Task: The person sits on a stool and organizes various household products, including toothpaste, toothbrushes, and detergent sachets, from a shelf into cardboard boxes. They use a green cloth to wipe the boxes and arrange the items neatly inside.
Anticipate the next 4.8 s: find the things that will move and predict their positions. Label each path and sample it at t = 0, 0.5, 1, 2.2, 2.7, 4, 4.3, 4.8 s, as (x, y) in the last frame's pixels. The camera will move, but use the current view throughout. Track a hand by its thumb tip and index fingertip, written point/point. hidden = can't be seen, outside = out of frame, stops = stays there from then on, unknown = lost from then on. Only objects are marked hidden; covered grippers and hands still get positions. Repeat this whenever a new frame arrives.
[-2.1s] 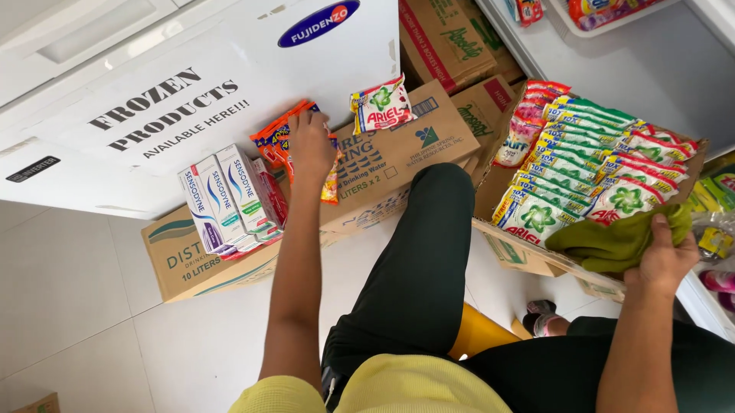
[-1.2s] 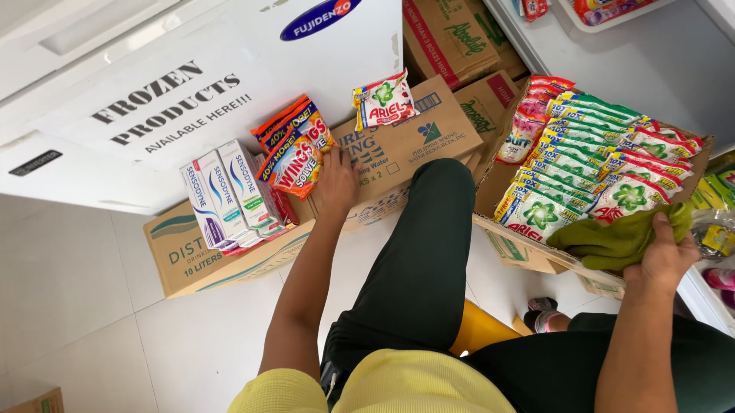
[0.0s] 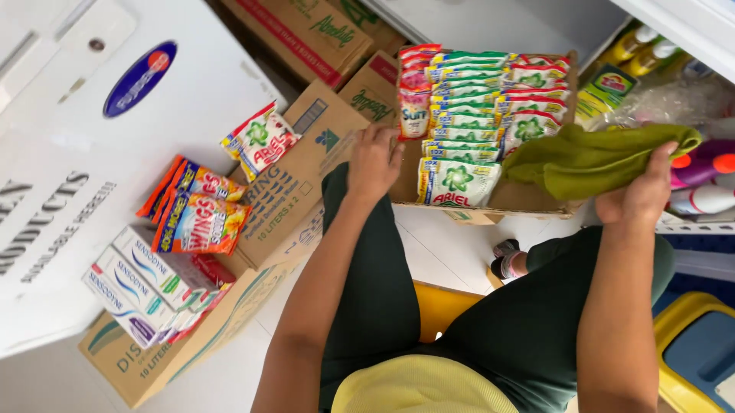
green cloth: (591, 161) (608, 169) (626, 173) (425, 149) (481, 163) (636, 164) (623, 163) (604, 158)
bunch of red Ariel sachets: (531, 120) (551, 119) (540, 135) (297, 132) (263, 143) (256, 159) stops
bunch of red Ariel sachets: (535, 75) (535, 75) (535, 75) (535, 75) (535, 75) (549, 98) (552, 100) (532, 72)
left hand: (397, 148)/(396, 134) (520, 136)/(538, 103) (529, 111)/(531, 109) (263, 136)/(265, 122) (247, 159)/(240, 127) (537, 89)/(548, 79) (544, 87)/(547, 89) (511, 65)/(516, 63)
right hand: (673, 145)/(641, 122) (700, 161)/(665, 150) (725, 158)/(688, 150) (461, 107)/(446, 108) (522, 119)/(507, 115) (699, 138)/(677, 134) (687, 133)/(665, 128) (654, 133)/(643, 120)

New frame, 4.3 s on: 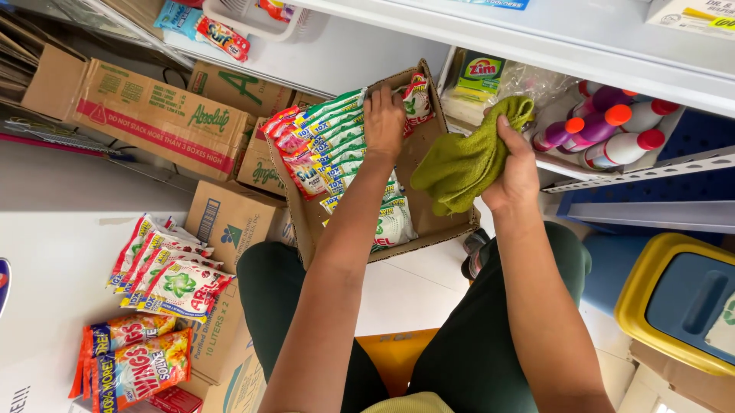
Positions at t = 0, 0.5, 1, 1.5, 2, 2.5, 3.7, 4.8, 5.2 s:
green cloth: (469, 161) (458, 156) (431, 183) (434, 185) (436, 184) (420, 191) (405, 191) (426, 191) (422, 190)
bunch of red Ariel sachets: (411, 101) (338, 119) (175, 246) (177, 227) (184, 233) stops
bunch of green Ariel sachets: (388, 220) (388, 220) (388, 220) (388, 220) (388, 220) (381, 217) (224, 162) (232, 172) (245, 173)
bunch of green Ariel sachets: (345, 163) (345, 163) (345, 163) (345, 163) (345, 163) (345, 163) (345, 163) (345, 163) (363, 184)
left hand: (391, 98)/(395, 99) (298, 137)/(294, 140) (131, 273)/(122, 273) (158, 245)/(130, 248) (305, 223)/(296, 208) (374, 224)/(364, 206) (215, 165)/(202, 169) (273, 167)/(256, 152) (361, 189)/(352, 167)
right hand: (503, 115)/(490, 111) (483, 120)/(472, 108) (439, 146)/(430, 143) (449, 149)/(440, 145) (451, 148)/(444, 145) (421, 160)/(426, 151) (422, 161)/(418, 156) (440, 160)/(448, 152) (436, 158)/(442, 150)

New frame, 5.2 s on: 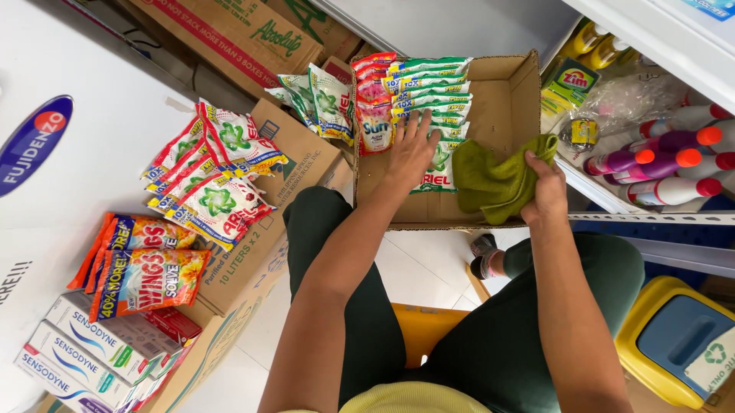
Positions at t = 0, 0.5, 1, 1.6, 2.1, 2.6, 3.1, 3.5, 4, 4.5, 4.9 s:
green cloth: (496, 179) (493, 178) (490, 179) (484, 180) (486, 182) (485, 181) (485, 180) (485, 181) (484, 181) (476, 180) (478, 183)
bunch of green Ariel sachets: (436, 155) (430, 155) (430, 156) (432, 158) (432, 160) (431, 161) (436, 153) (441, 156) (446, 151) (263, 109) (262, 130)
left hand: (428, 160)/(434, 134) (428, 150)/(432, 131) (429, 152)/(433, 122) (434, 151)/(429, 131) (427, 132)/(431, 123) (423, 149)/(422, 142) (427, 137)/(431, 128) (428, 140)/(431, 134) (426, 146)/(434, 136) (241, 125)/(224, 119) (251, 134)/(219, 124)
right hand: (528, 152)/(531, 147) (522, 150)/(527, 145) (521, 151)/(524, 147) (510, 148)/(516, 147) (512, 149)/(518, 146) (513, 150)/(518, 145) (513, 149)/(519, 145) (510, 148)/(516, 144) (495, 146)/(505, 142) (496, 152)/(494, 145) (495, 149)/(503, 145)

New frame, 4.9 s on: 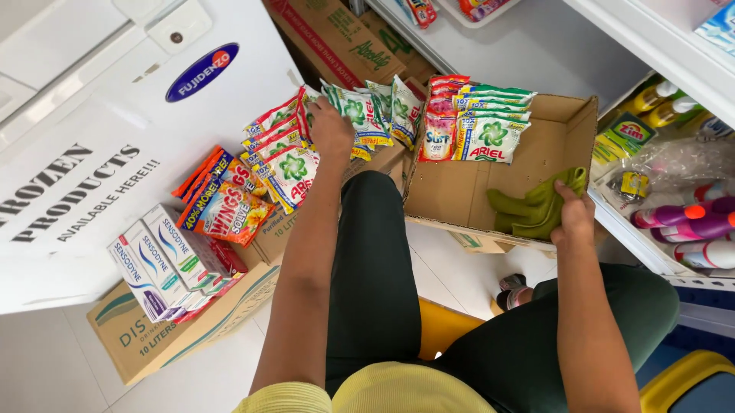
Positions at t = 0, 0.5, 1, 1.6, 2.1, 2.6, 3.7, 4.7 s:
green cloth: (533, 206) (537, 210) (534, 205) (536, 202) (546, 196) (537, 206) (534, 207) (510, 191)
open shallow cardboard box: (503, 164) (507, 168) (513, 165) (514, 165) (512, 159) (493, 162) (500, 160) (523, 162)
bunch of green Ariel sachets: (491, 124) (491, 124) (508, 128) (515, 140) (485, 119) (258, 193) (116, 236) (142, 246)
bunch of red Surf sachets: (441, 118) (441, 118) (441, 118) (441, 118) (441, 118) (441, 118) (441, 118) (459, 109)
left hand: (345, 119)/(324, 105) (435, 137)/(433, 112) (490, 143)/(508, 108) (508, 129)/(509, 130) (446, 125)/(446, 119) (229, 206)/(216, 200) (164, 234)/(125, 222) (457, 122)/(460, 115)
right hand: (557, 177)/(564, 178) (561, 176)/(571, 178) (557, 177)/(561, 177) (558, 179)/(565, 176) (583, 172)/(583, 167) (562, 180)/(562, 176) (557, 183)/(561, 179) (534, 172)/(533, 168)

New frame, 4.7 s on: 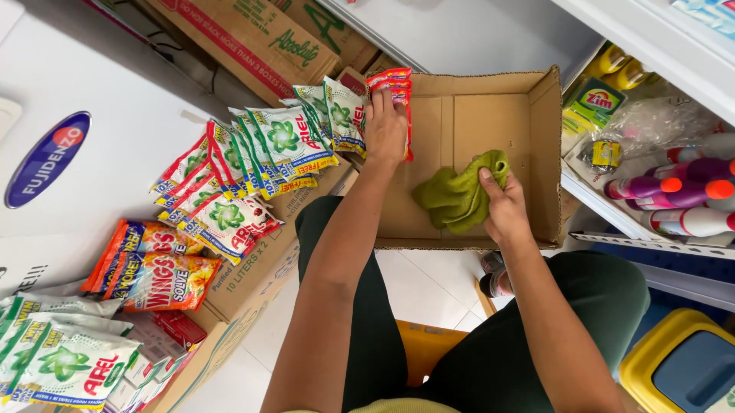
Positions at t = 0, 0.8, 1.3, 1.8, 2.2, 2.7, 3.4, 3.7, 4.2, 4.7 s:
open shallow cardboard box: (469, 158) (463, 157) (461, 158) (460, 154) (445, 144) (439, 141) (450, 137) (457, 139) (457, 139) (450, 142)
bunch of red Surf sachets: (393, 101) (395, 110) (399, 108) (405, 113) (300, 164) (190, 266) (185, 250) (179, 249) (170, 229) (169, 238)
left hand: (394, 114)/(395, 106) (389, 104)/(386, 95) (391, 100)/(389, 89) (387, 118)/(397, 104) (255, 168)/(256, 160) (158, 270)/(155, 261) (230, 269)/(216, 257) (224, 270)/(216, 263) (207, 248)/(199, 243) (229, 258)/(217, 248)

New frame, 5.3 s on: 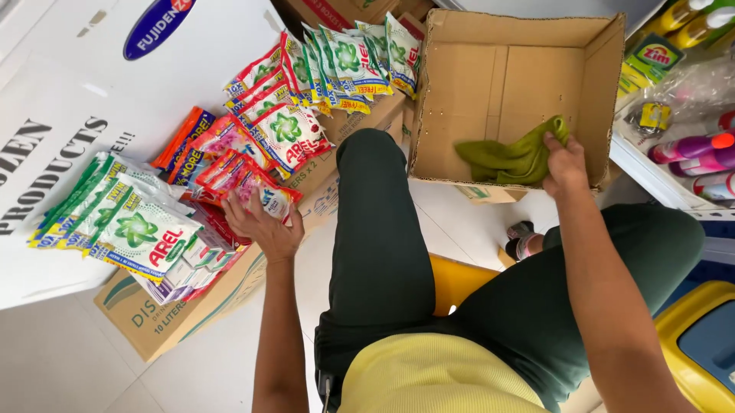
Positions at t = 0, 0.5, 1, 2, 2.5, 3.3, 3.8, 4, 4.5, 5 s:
green cloth: (513, 156) (481, 166) (505, 168) (557, 157) (590, 194) (642, 254) (511, 131) (479, 138) (544, 159) (620, 177)
open shallow cardboard box: (517, 101) (513, 106) (528, 105) (531, 92) (581, 113) (683, 162) (565, 138) (541, 137) (542, 136) (558, 141)
bunch of green Ariel sachets: (395, 53) (395, 53) (395, 53) (395, 53) (395, 53) (395, 53) (395, 53) (395, 53) (407, 52) (425, 53)
left hand: (294, 201)/(257, 185) (447, 107)/(427, 96) (450, 108)/(417, 94) (513, 157)/(514, 60) (520, 216)/(547, 119) (536, 254)/(615, 203) (464, 155)/(459, 115) (434, 155)/(435, 128) (432, 76)/(425, 61) (427, 65)/(422, 63)
right hand: (541, 120)/(555, 125) (491, 196)/(489, 171) (518, 194)/(522, 187) (580, 139)/(581, 125) (584, 122)/(615, 85) outside (482, 163)/(490, 131) (476, 180)/(474, 155) (571, 155)/(580, 143) (646, 199)/(654, 176)

